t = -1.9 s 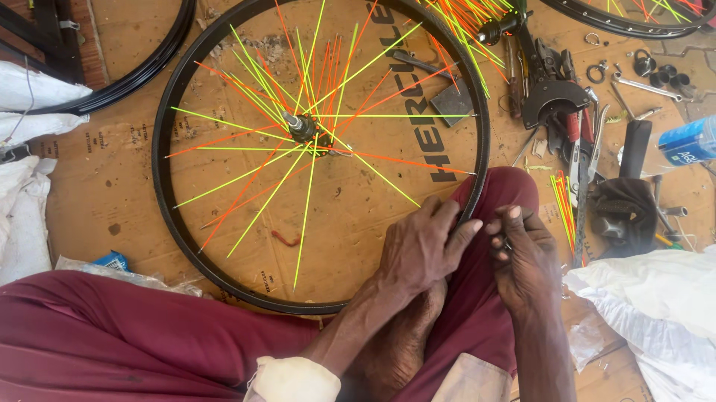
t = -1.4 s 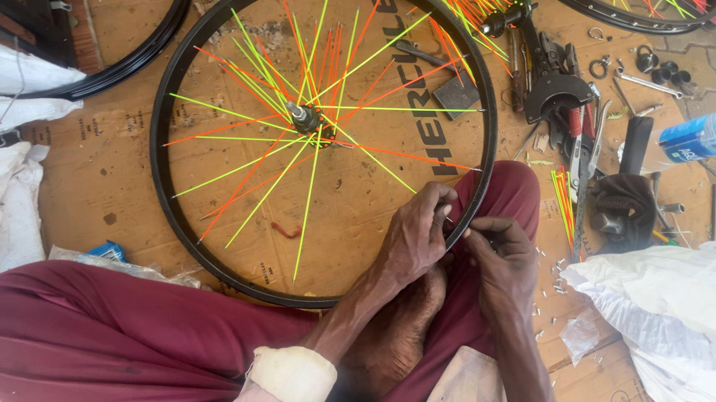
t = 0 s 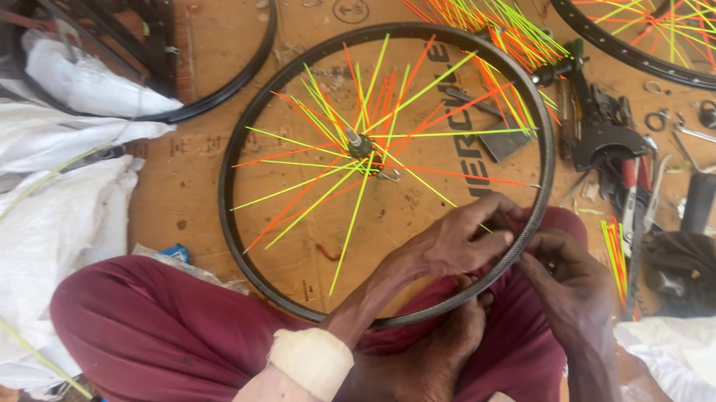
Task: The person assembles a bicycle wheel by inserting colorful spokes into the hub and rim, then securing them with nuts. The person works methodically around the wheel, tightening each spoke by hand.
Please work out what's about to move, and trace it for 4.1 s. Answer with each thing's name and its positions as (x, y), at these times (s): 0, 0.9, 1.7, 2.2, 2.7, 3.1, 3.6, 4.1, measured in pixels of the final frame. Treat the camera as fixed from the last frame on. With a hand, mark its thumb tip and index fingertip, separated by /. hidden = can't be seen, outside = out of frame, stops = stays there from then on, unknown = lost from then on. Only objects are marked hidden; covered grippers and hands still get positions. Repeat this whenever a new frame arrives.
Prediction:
black bicycle wheel with neon yellow and orange spokes: (383, 168) (381, 169) (383, 169) (392, 165) (392, 173) stops
left hand: (508, 236)/(520, 214) (509, 239)/(520, 196) (217, 116)/(214, 118) (239, 128)/(246, 126) (250, 135)/(252, 123) (252, 105)/(246, 101) (270, 91)/(271, 91) (279, 77)/(278, 77)
right hand: (521, 257)/(524, 242) (518, 258)/(523, 245) (513, 248)/(532, 222) (525, 252)/(544, 220) (527, 249)/(542, 223) (526, 251)/(543, 222) (537, 256)/(552, 224) (527, 249)/(544, 222)

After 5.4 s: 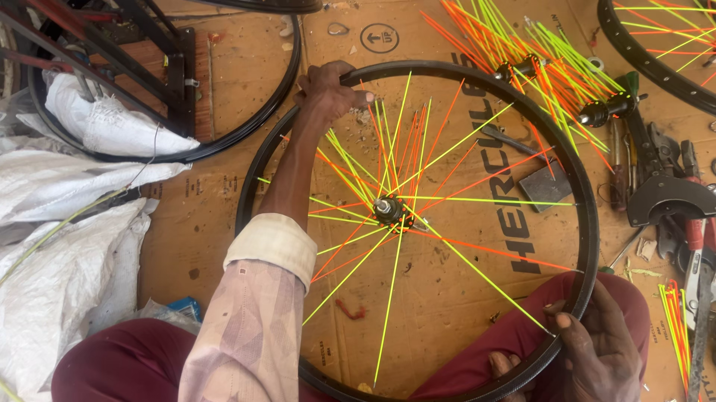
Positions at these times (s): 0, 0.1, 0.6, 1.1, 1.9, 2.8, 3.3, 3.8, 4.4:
left hand: (372, 103)/(356, 82) (375, 101)/(356, 79) (353, 78)/(355, 80) (401, 60)/(402, 73) (409, 94)/(407, 76) (386, 193)/(377, 175) (384, 258)/(381, 239) (442, 262)/(429, 253) (474, 284)/(447, 274)
right hand: (565, 319)/(586, 284) (564, 321)/(586, 285) (565, 320)/(584, 282) (565, 321)/(585, 285) (574, 306)/(577, 279) (572, 331)/(561, 328) (553, 332)/(542, 332) (559, 324)/(555, 327) (589, 309)/(580, 311)

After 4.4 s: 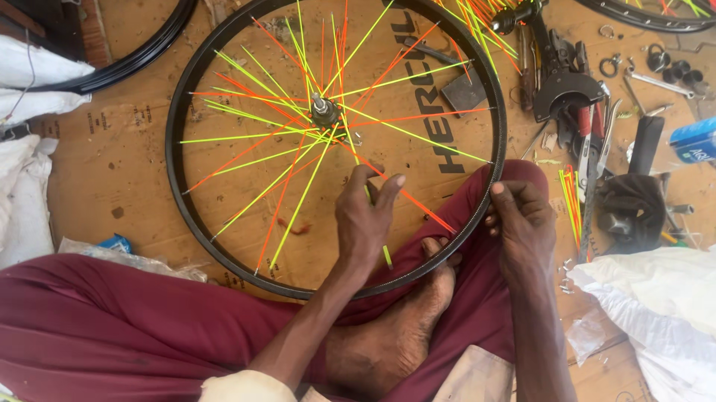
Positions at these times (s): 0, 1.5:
left hand: (401, 176)/(379, 175) (466, 217)/(470, 201)
right hand: (499, 186)/(493, 191) (484, 226)/(489, 215)

